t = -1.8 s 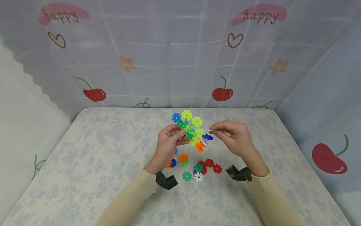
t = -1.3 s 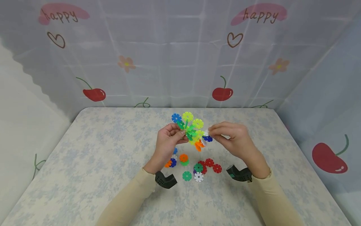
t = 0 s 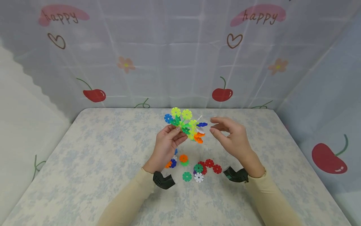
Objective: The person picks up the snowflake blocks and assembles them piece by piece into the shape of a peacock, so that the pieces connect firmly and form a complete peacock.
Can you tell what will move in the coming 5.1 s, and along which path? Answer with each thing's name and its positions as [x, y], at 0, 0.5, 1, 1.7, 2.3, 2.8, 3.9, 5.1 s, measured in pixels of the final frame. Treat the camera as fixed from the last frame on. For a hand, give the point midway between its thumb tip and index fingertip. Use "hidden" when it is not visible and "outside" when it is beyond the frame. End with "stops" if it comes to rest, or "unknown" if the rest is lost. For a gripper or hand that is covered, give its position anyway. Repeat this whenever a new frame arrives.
multicolored snowflake block peacock assembly: [185, 126] [185, 123] [180, 121] [179, 121] [181, 122] [184, 124] [192, 132] [193, 135]
white snowflake block: [199, 119] [195, 112] [193, 110] [193, 111] [195, 115] [199, 120] hidden hidden
orange snowflake block: [183, 159] [183, 159] [183, 159] [182, 159] [190, 158] [207, 132] [206, 129] [206, 132]
left hand: [180, 129] [180, 129] [175, 126] [174, 126] [175, 126] [178, 127] [186, 132] [187, 135]
right hand: [212, 126] [204, 132] [203, 134] [185, 167] [191, 157] [209, 132] [212, 134] [211, 139]

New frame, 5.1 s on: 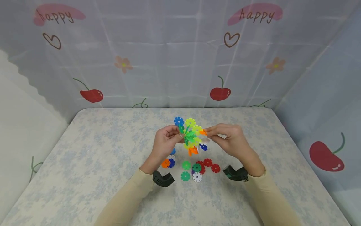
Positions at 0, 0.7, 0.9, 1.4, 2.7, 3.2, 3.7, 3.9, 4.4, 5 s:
multicolored snowflake block peacock assembly: [191, 135] [185, 127] [183, 126] [184, 127] [191, 135] [190, 135] [189, 135] [189, 135] [189, 134] [183, 126]
orange snowflake block: [203, 132] [199, 124] [197, 122] [198, 123] [206, 137] [204, 138] [203, 137] [203, 137] [202, 136] [196, 121]
teal green snowflake block: [197, 168] [197, 168] [197, 168] [195, 168] [209, 131] [205, 132] [204, 131] [203, 131] [203, 131] [195, 115]
left hand: [184, 135] [178, 128] [176, 127] [176, 127] [185, 132] [184, 133] [183, 132] [183, 132] [182, 130] [176, 125]
right hand: [209, 138] [211, 127] [204, 142] [196, 166] [213, 132] [210, 133] [209, 133] [208, 133] [207, 132] [201, 137]

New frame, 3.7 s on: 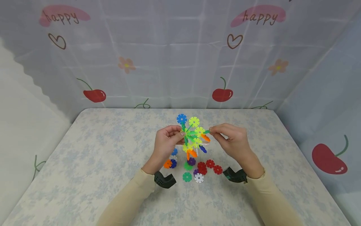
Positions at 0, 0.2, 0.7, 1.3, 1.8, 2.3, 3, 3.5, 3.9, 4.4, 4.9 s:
multicolored snowflake block peacock assembly: [192, 136] [191, 136] [191, 134] [186, 126] [184, 125] [185, 126] [192, 135] [194, 139] stops
white snowflake block: hidden hidden hidden hidden hidden hidden [205, 143] [206, 150] stops
orange snowflake block: [206, 138] [206, 138] [205, 137] [199, 122] [197, 119] [199, 121] [206, 136] [209, 144] stops
teal green snowflake block: [207, 132] [207, 132] [206, 131] [198, 115] [195, 113] [198, 115] [207, 131] [211, 138] stops
purple snowflake block: [192, 161] [192, 161] [192, 161] [192, 161] [191, 162] [189, 160] [209, 127] [209, 130] [209, 133] [206, 136] [206, 134]
left hand: [185, 133] [185, 133] [184, 131] [178, 126] [177, 125] [178, 127] [184, 130] [188, 134] stops
right hand: [211, 134] [211, 134] [210, 133] [203, 138] [192, 163] [191, 161] [213, 126] [213, 131] [213, 133] [209, 134] [210, 133]

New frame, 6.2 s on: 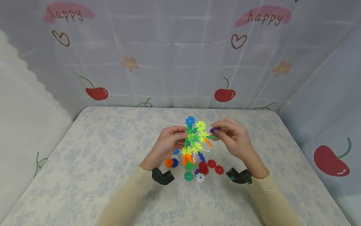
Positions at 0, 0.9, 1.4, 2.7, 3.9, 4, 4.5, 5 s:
multicolored snowflake block peacock assembly: [196, 139] [197, 142] [196, 139] [194, 135] [194, 125] [197, 126] [202, 127] [209, 121]
white snowflake block: [206, 151] hidden hidden hidden [205, 115] [210, 117] [211, 116] [219, 110]
orange snowflake block: [209, 144] [208, 148] [208, 143] [208, 137] [198, 113] [204, 116] [204, 116] [213, 109]
teal green snowflake block: [213, 137] [213, 142] [212, 138] [210, 132] [193, 112] [197, 113] [198, 113] [207, 107]
purple snowflake block: [214, 131] [211, 135] [210, 130] [207, 126] [186, 109] [191, 112] [191, 116] [201, 109]
left hand: [189, 134] [191, 136] [189, 133] [187, 131] [192, 130] [194, 132] [200, 139] [180, 128]
right hand: [215, 131] [214, 136] [211, 133] [212, 130] [199, 132] [202, 131] [203, 131] [209, 129]

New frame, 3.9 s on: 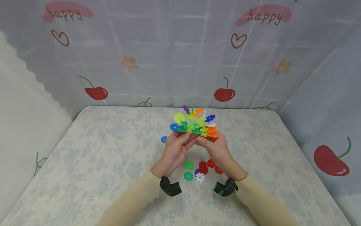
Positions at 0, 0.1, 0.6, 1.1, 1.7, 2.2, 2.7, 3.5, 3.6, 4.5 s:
multicolored snowflake block peacock assembly: [193, 124] [197, 126] [201, 127] [209, 121] [208, 122] [205, 124] [201, 128] stops
white snowflake block: [205, 114] [210, 117] [210, 116] [219, 109] [216, 109] [210, 109] [203, 112] [201, 111] [203, 111] [199, 114]
orange snowflake block: [198, 112] [203, 116] [204, 116] [213, 109] [211, 109] [204, 110] [197, 113] [195, 113] [196, 113] [193, 115]
teal green snowflake block: [192, 112] [197, 113] [197, 113] [207, 107] [204, 107] [198, 110] [190, 114] [189, 114] [190, 113] [187, 115]
purple snowflake block: [186, 109] [191, 112] [191, 116] [201, 109] [198, 110] [192, 113] [186, 119] [185, 118] [187, 118] [183, 120]
blue snowflake block: [164, 139] [164, 139] [164, 139] [165, 139] [165, 138] [175, 124] [180, 126] [182, 128] [183, 126] [179, 128]
left hand: [191, 130] [194, 132] [200, 139] [179, 128] [168, 139] [176, 124] [181, 126] [186, 128] [188, 129] [185, 131]
right hand: [199, 131] [202, 131] [203, 131] [209, 129] [209, 128] [207, 130] [205, 132] [206, 131] [206, 131] [203, 134]

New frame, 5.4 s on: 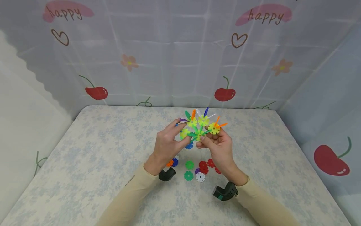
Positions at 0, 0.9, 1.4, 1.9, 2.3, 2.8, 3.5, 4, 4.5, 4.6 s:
multicolored snowflake block peacock assembly: [200, 129] [205, 125] [206, 124] [208, 123] [209, 125] [211, 125] [210, 126] [208, 126] [209, 122] [210, 122]
white snowflake block: [199, 113] [204, 109] [207, 107] [206, 107] [204, 108] [207, 108] [206, 110] [204, 110] [209, 106] [210, 106]
orange snowflake block: [193, 114] [199, 110] [200, 108] [201, 108] [199, 110] [201, 110] [201, 111] [199, 111] [204, 108] [205, 107]
teal green snowflake block: [187, 116] [193, 111] [194, 110] [195, 110] [192, 113] [195, 112] [195, 114] [193, 113] [197, 109] [198, 109]
purple snowflake block: [184, 120] [188, 116] [189, 114] [190, 114] [189, 119] [192, 119] [190, 119] [190, 119] [193, 114] [194, 114]
blue snowflake block: [179, 126] [179, 124] [179, 124] [182, 126] [186, 131] [188, 131] [187, 131] [186, 130] [188, 123] [188, 123]
left hand: [189, 130] [180, 121] [178, 123] [183, 127] [186, 132] [188, 131] [188, 132] [187, 131] [179, 128] [178, 136]
right hand: [204, 133] [208, 130] [212, 128] [213, 127] [214, 128] [216, 129] [214, 129] [212, 130] [214, 126] [215, 125]

